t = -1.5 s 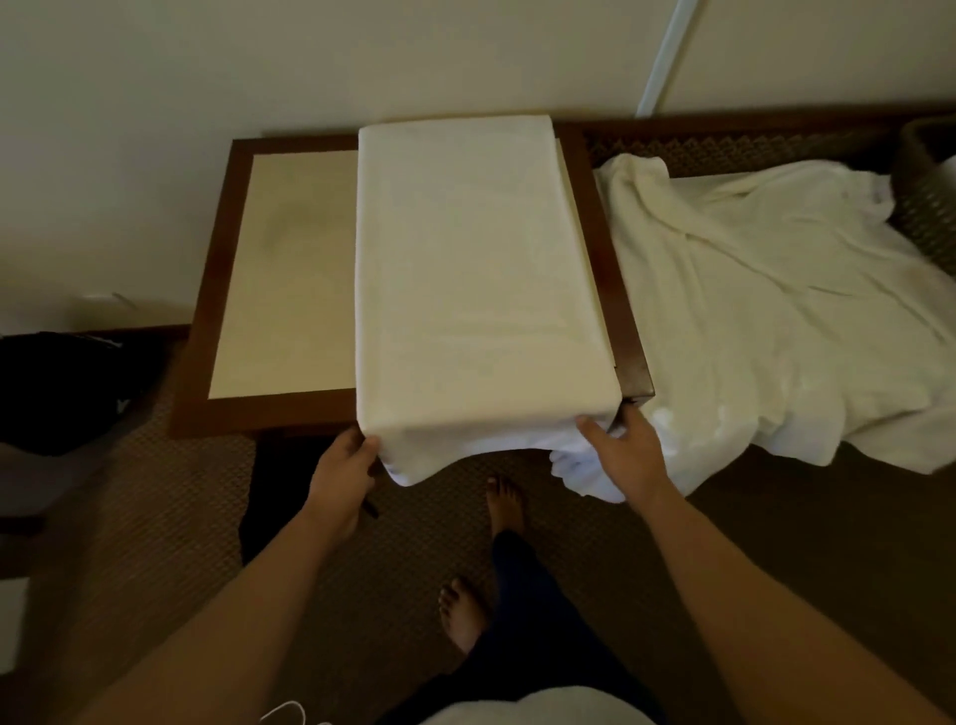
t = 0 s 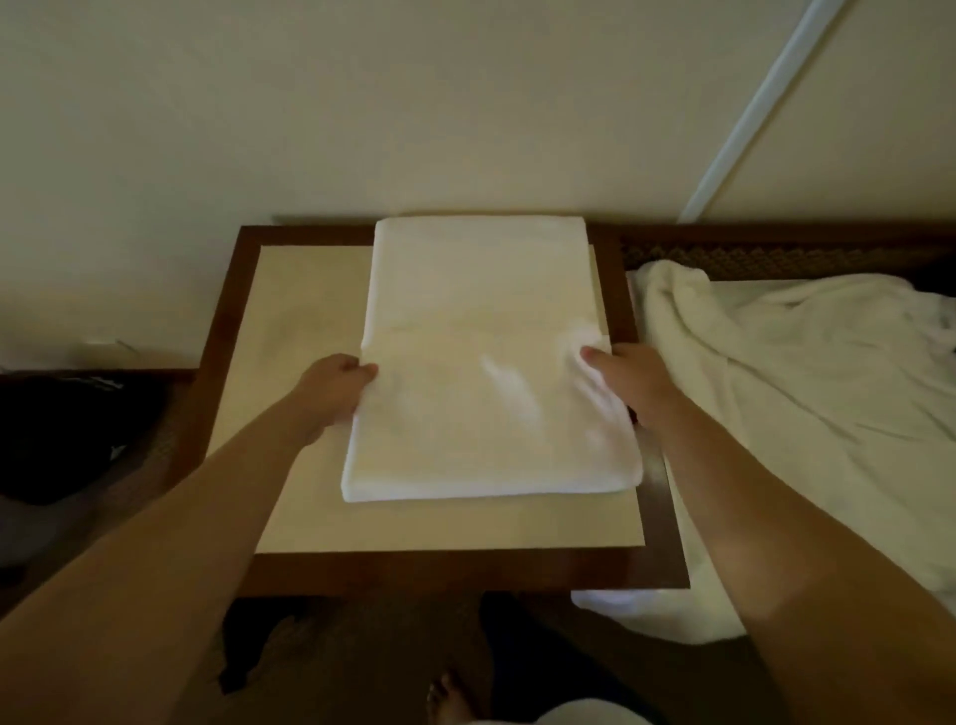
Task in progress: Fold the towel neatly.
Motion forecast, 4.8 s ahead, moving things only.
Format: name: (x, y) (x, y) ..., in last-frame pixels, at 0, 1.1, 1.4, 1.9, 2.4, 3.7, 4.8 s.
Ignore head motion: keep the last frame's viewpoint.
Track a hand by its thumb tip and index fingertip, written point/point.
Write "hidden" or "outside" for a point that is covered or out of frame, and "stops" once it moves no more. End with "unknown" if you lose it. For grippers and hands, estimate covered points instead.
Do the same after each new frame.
white towel with gold hotel lettering: (485, 359) (486, 353) (485, 354) (487, 408) (480, 466) (434, 377) (397, 393)
left hand: (376, 357)/(374, 373) (385, 383)/(369, 347) (405, 505)/(396, 454) (344, 497)/(344, 478) (289, 395)/(294, 386) (379, 337)/(369, 307) (353, 386)/(333, 379)
right hand: (584, 346)/(585, 361) (580, 363)/(599, 323) (589, 499)/(591, 429) (615, 500)/(623, 469) (653, 398)/(651, 378) (516, 378)/(538, 405) (428, 395)/(444, 402)

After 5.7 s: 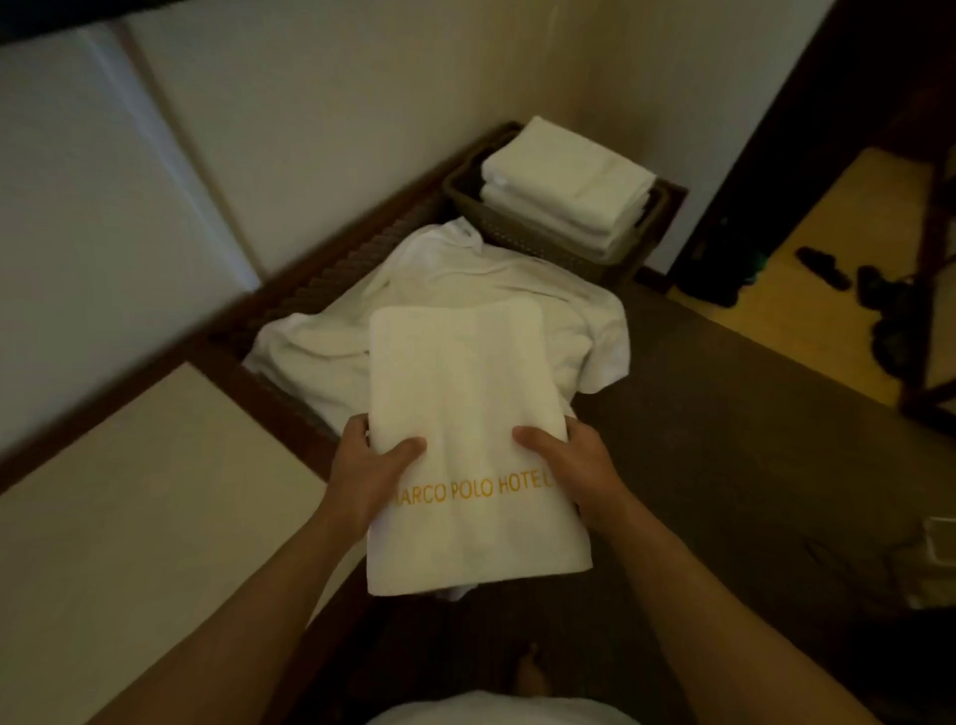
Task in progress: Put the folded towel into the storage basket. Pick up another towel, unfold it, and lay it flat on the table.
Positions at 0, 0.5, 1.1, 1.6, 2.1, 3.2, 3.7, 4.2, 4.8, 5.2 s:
white towel with gold hotel lettering: (471, 445) (732, 426) (786, 292) (647, 174) (563, 158) (567, 180) (570, 172) (578, 168) stops
white bath towel: (463, 280) (463, 280) (463, 280) (463, 280) (463, 280) (463, 280) (463, 280) (463, 280) (463, 280) (448, 299)
left hand: (422, 439)/(388, 421) (719, 391)/(693, 364) (776, 247)/(754, 233) (634, 141)/(610, 141) (578, 130)/(548, 151) (592, 175)/(566, 196) (616, 183)/(590, 182) (591, 237)/(570, 227) (464, 304)/(459, 295) (398, 322)/(376, 309)
right hand: (516, 430)/(522, 422) (821, 433)/(818, 432) (859, 274)/(858, 278) (703, 126)/(699, 134) (611, 101)/(609, 110) (637, 147)/(633, 154) (637, 159)/(619, 144) (601, 192)/(575, 182) (501, 300)/(478, 296) (495, 323)/(471, 314)

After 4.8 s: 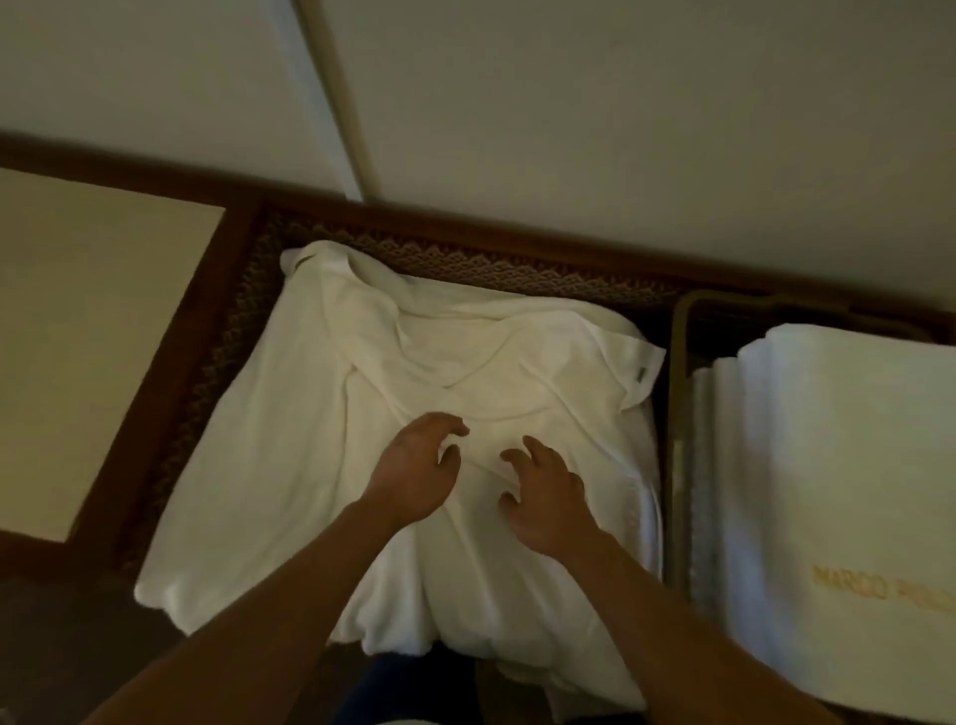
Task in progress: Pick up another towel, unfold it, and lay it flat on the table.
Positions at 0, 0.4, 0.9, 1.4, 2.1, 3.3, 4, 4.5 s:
white bath towel: (463, 433) (457, 434) (447, 476) (351, 681) outside outside outside outside
left hand: (450, 446)/(465, 430) (425, 365)/(435, 328) (434, 517)/(450, 507) outside outside outside outside outside
right hand: (502, 492)/(505, 449) (486, 492)/(495, 447) (473, 505)/(493, 418) outside outside outside outside outside

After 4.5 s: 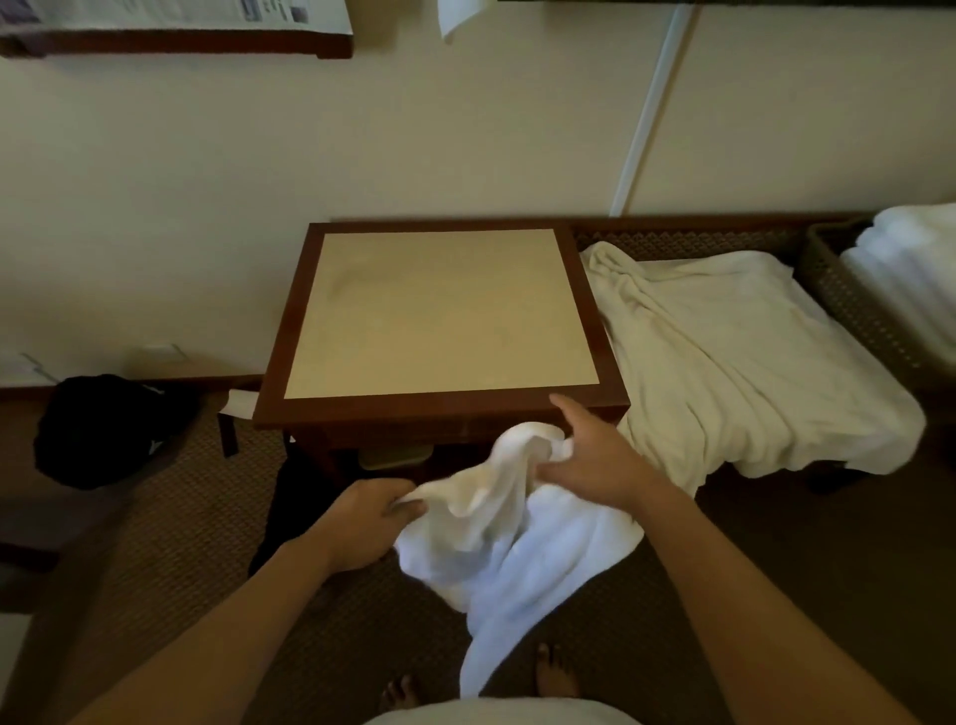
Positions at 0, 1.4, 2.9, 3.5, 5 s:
white bath towel: (508, 538) (501, 551) (492, 544) (488, 564) (518, 527)
left hand: (421, 502)/(423, 516) (476, 516)/(492, 474) (493, 483)/(499, 466) (504, 471)/(510, 466) (516, 459)/(526, 460)
right hand: (528, 465)/(540, 399) (499, 473)/(493, 469) (512, 479)/(512, 457) (511, 474)/(506, 461) (534, 429)/(517, 409)

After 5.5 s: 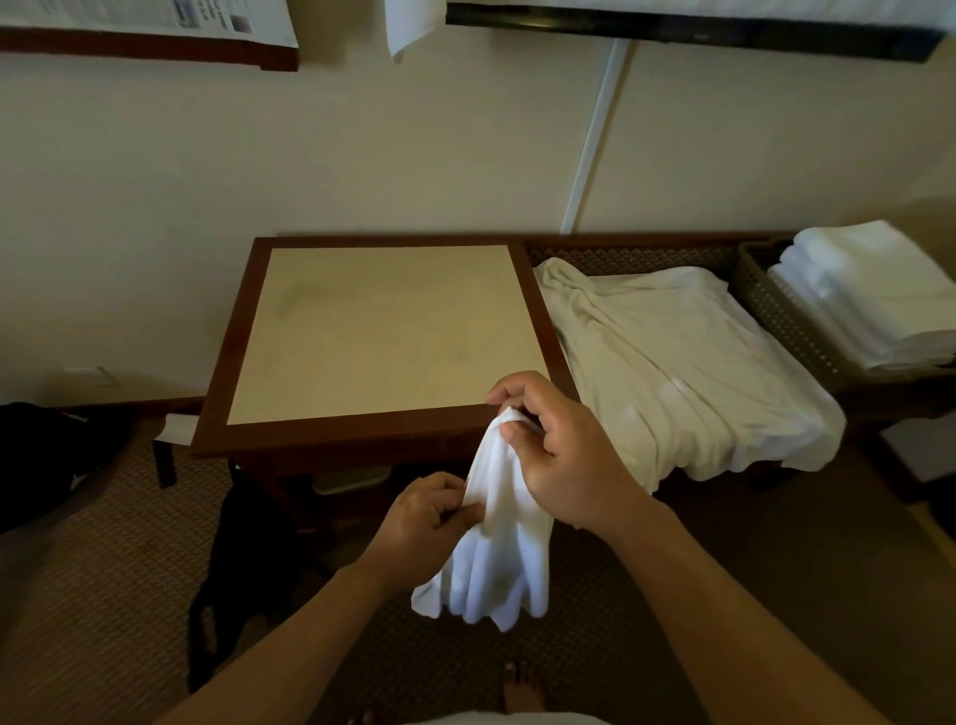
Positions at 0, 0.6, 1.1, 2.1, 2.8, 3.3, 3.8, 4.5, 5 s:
white bath towel: (493, 538) (494, 500) (486, 496) (450, 553) (508, 502) (518, 496) (518, 544) (521, 518) (516, 514)
left hand: (478, 506)/(480, 514) (425, 489)/(427, 473) (385, 486)/(382, 478) (533, 463)/(522, 457) (418, 554)/(419, 545) (367, 521)/(366, 521) (512, 499)/(500, 460) (379, 505)/(393, 497) (395, 527)/(407, 513)
right hand: (509, 426)/(489, 402) (551, 388)/(544, 358) (575, 371)/(569, 344) (492, 481)/(485, 473) (571, 438)/(561, 424) (586, 436)/(573, 429) (539, 468)/(530, 470) (630, 375)/(620, 364) (577, 360)/(565, 350)

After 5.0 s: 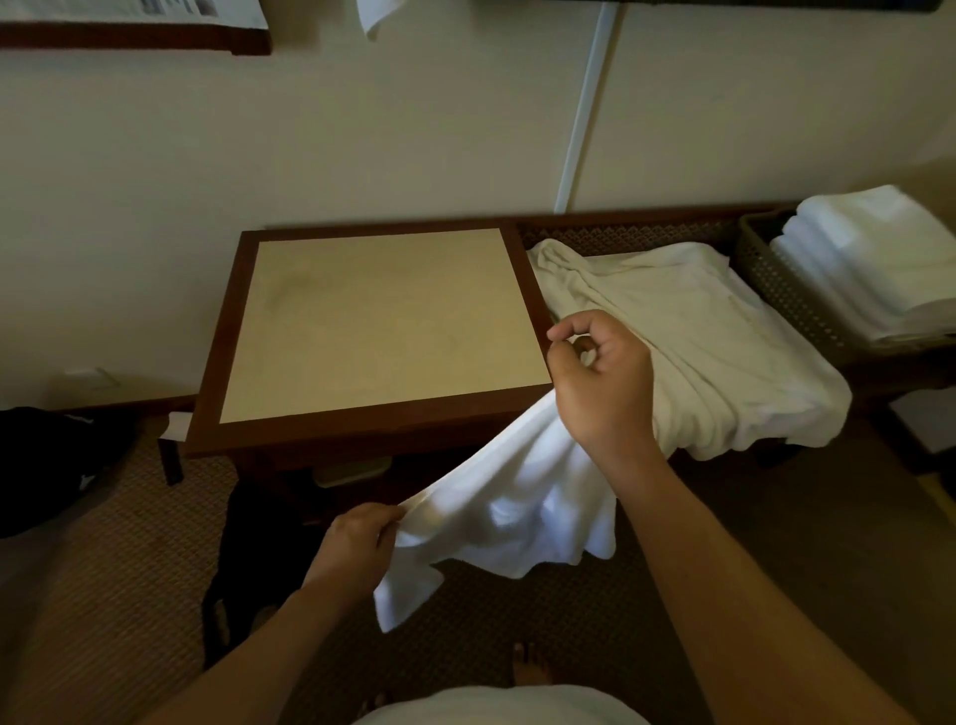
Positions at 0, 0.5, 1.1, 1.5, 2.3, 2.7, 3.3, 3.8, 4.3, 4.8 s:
white bath towel: (508, 505) (504, 486) (475, 470) (496, 470) (483, 457) (473, 357) (454, 307) (445, 304) (409, 300) (392, 306)
left hand: (390, 521)/(402, 506) (383, 464)/(380, 459) (325, 426)/(331, 412) (332, 451)/(344, 434) (342, 419)/(372, 396) (357, 302)/(374, 278) (354, 226)/(360, 225) (370, 219)/(363, 209) (313, 261)/(309, 245) (252, 242)/(249, 244)
right hand: (563, 348)/(549, 338) (639, 323)/(638, 314) (604, 404)/(605, 392) (611, 393)/(609, 382) (636, 366)/(633, 358) (619, 257)/(615, 253) (527, 207)/(527, 211) (519, 204)/(533, 201) (383, 248)/(382, 236) (376, 248)/(383, 232)

